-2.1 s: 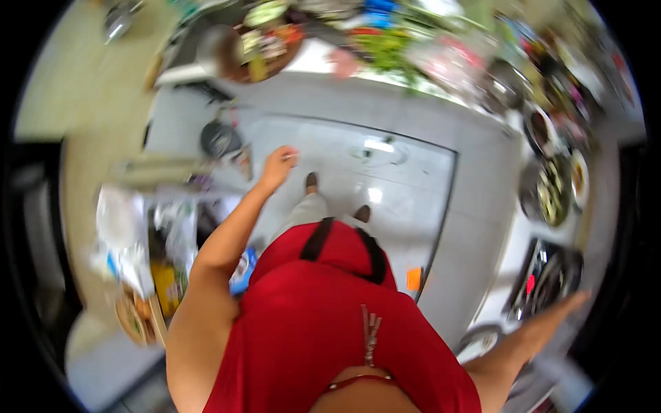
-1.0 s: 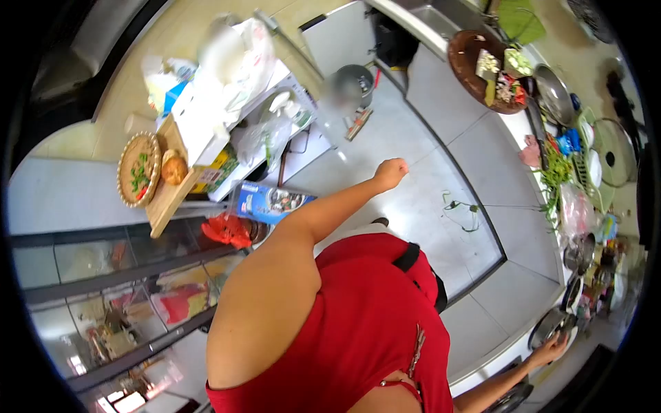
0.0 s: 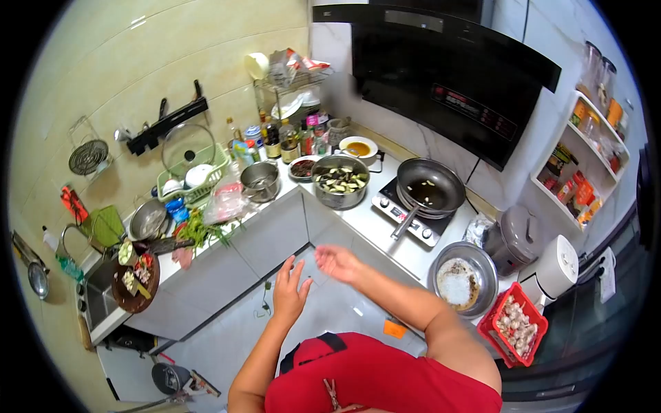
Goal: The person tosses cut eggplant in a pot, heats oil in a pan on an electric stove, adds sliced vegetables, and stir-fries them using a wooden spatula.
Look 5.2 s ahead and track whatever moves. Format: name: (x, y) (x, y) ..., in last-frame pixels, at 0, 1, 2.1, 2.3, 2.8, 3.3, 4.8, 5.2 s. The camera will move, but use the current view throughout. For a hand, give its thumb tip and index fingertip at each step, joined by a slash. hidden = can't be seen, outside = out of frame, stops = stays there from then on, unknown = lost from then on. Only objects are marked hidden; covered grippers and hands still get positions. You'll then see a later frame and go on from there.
left hand: (310, 281)/(302, 264) (259, 311)/(254, 306) (258, 323)/(252, 320) (254, 323)/(247, 319) (226, 342)/(221, 337) (180, 377)/(171, 370) (135, 351)/(136, 350) (133, 357)/(135, 356)
right hand: (324, 245)/(320, 248) (416, 45)/(417, 37) (376, 46)/(371, 36) (335, 93)/(328, 87) (278, 240)/(278, 238) (214, 312)/(214, 306) (131, 251)/(132, 253) (137, 252)/(139, 256)

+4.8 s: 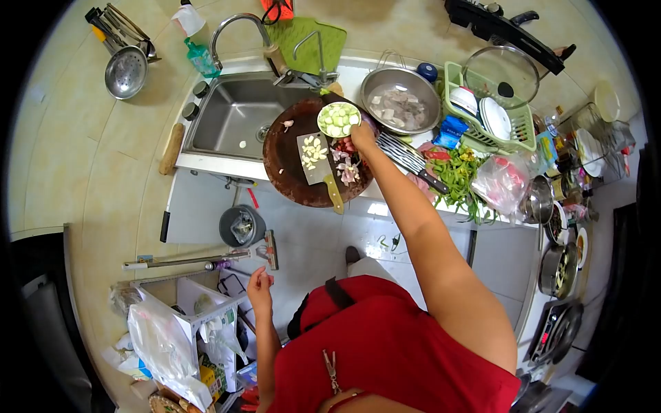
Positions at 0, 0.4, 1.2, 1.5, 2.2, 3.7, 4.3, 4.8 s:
small white patterned bowl: (339, 120) (335, 119) (360, 298) (421, 331) (516, 337) (558, 332) (574, 335) (584, 337)
sliced pale green vegetables: (339, 119) (335, 117) (357, 287) (415, 316) (507, 323) (545, 314) (567, 314) (563, 333)
left hand: (265, 273)/(265, 267) (255, 277)/(256, 272) (336, 312)/(344, 289) (401, 345)/(409, 323) (510, 347)/(511, 332) (557, 335)/(556, 324) (576, 334)/(575, 323) (577, 341)/(589, 328)
right hand: (353, 128)/(350, 128) (352, 126)/(351, 130) (380, 317)/(375, 304) (435, 349)/(435, 332) (530, 366)/(528, 360) (540, 364)/(534, 365) (541, 373)/(536, 370) (538, 376)/(533, 371)

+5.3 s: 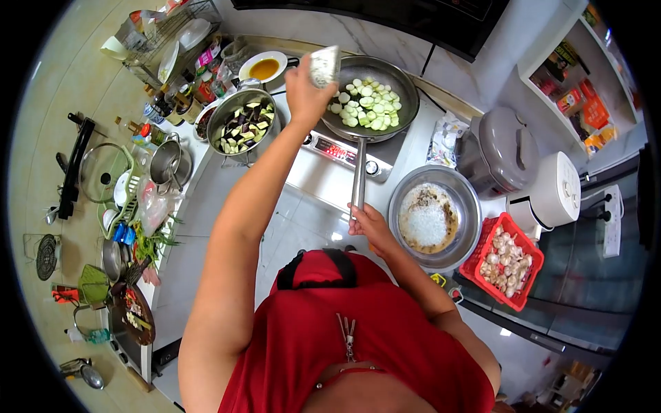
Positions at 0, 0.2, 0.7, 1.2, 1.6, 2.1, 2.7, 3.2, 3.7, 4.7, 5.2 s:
small white patterned bowl: (324, 67) (308, 90) (265, 159) (284, 137) (303, 85) (242, 147) (155, 288) (140, 287) stops
left hand: (332, 86)/(310, 56) (295, 99)/(286, 95) (251, 179)/(247, 165) (272, 158)/(265, 141) (309, 104)/(286, 82) (228, 165)/(228, 154) (158, 296)/(162, 293) (144, 294)/(144, 293) (160, 309)/(160, 308) (170, 390)/(171, 389) (168, 400)/(169, 399)
right hand: (355, 209)/(348, 209) (355, 211)/(348, 211) (352, 226)/(360, 228) (281, 160)/(275, 143) (321, 103)/(316, 98) (284, 95)/(285, 92) (186, 241)/(180, 234) (157, 282)/(155, 278) (131, 283)/(128, 282) (88, 366)/(85, 363) unknown

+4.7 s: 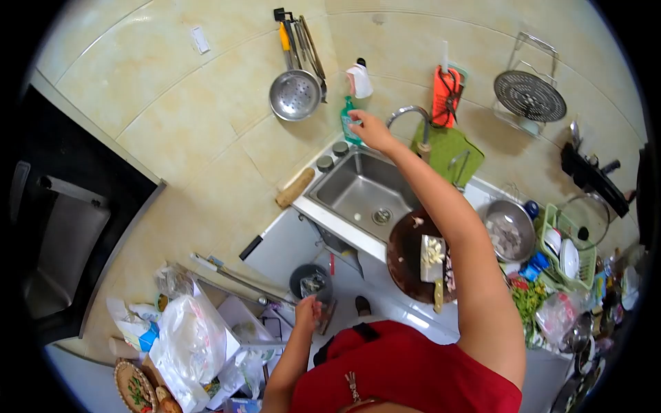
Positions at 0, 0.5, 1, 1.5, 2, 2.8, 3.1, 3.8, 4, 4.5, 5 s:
small white patterned bowl: (493, 301) (493, 301) (493, 301) (493, 301) (493, 301) (492, 288) (476, 248) (452, 203) stops
wooden spatula: (313, 57) (310, 47) (350, 56) (418, 125) (500, 256) (521, 283) (512, 242) (520, 226) (520, 227) (519, 245) (523, 242)
left hand: (312, 297)/(314, 297) (281, 267)/(282, 269) (285, 258)/(288, 259) unknown
right hand: (349, 126)/(350, 114) (314, 56)/(320, 45) (334, 32)/(337, 30) unknown

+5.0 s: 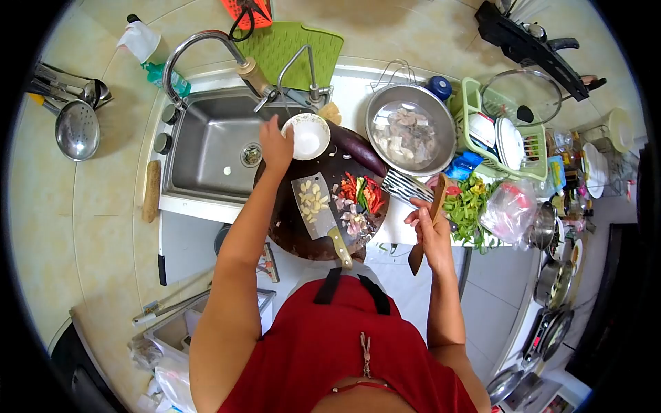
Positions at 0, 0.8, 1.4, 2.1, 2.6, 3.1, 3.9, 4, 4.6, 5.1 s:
wooden spatula: (429, 223) (434, 239) (437, 252) (471, 263) (444, 353) (463, 369) (554, 352) (558, 348) (549, 366) (553, 359)
left hand: (289, 126)/(276, 113) (282, 138)/(275, 127) (284, 102)/(285, 79) (278, 157)/(269, 142) (417, 318)/(425, 313) (440, 355)/(454, 353) (508, 360)/(512, 352) (516, 366)/(519, 358) (533, 370)/(537, 361) (539, 363)/(543, 355)
right hand: (423, 209)/(413, 202) (427, 226)/(417, 219) (430, 240)/(421, 232) (471, 257)/(467, 243) (444, 348)/(438, 342) (469, 380)/(472, 372) (553, 360)/(552, 359) (557, 355)/(557, 354) (552, 371)/(550, 370) (553, 364)/(553, 362)

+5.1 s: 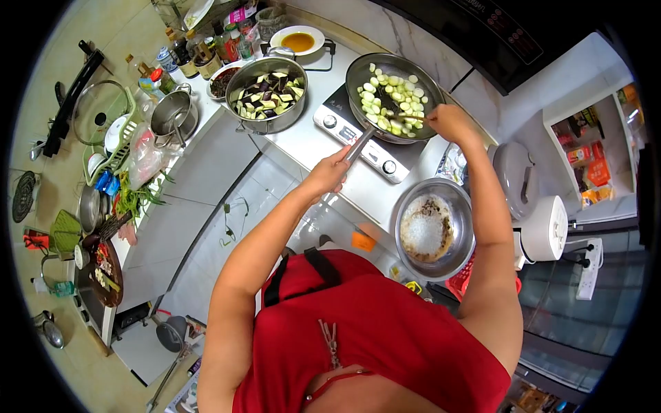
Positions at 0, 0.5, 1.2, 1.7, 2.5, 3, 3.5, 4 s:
wooden spatula: (415, 118) (413, 91) (413, 105) (411, 88) (411, 84) (422, 100) (411, 125) (429, 104)
left hand: (349, 164)/(352, 148) (343, 165)/(343, 154) (333, 181)/(332, 168) (328, 183)/(329, 171) stops
right hand: (429, 121)/(427, 118) (428, 100)/(429, 102) (421, 112)/(425, 111) (420, 96)/(421, 96) (421, 94)/(420, 91) (437, 107)/(437, 108) (427, 122)/(425, 119) (447, 111)/(446, 108)

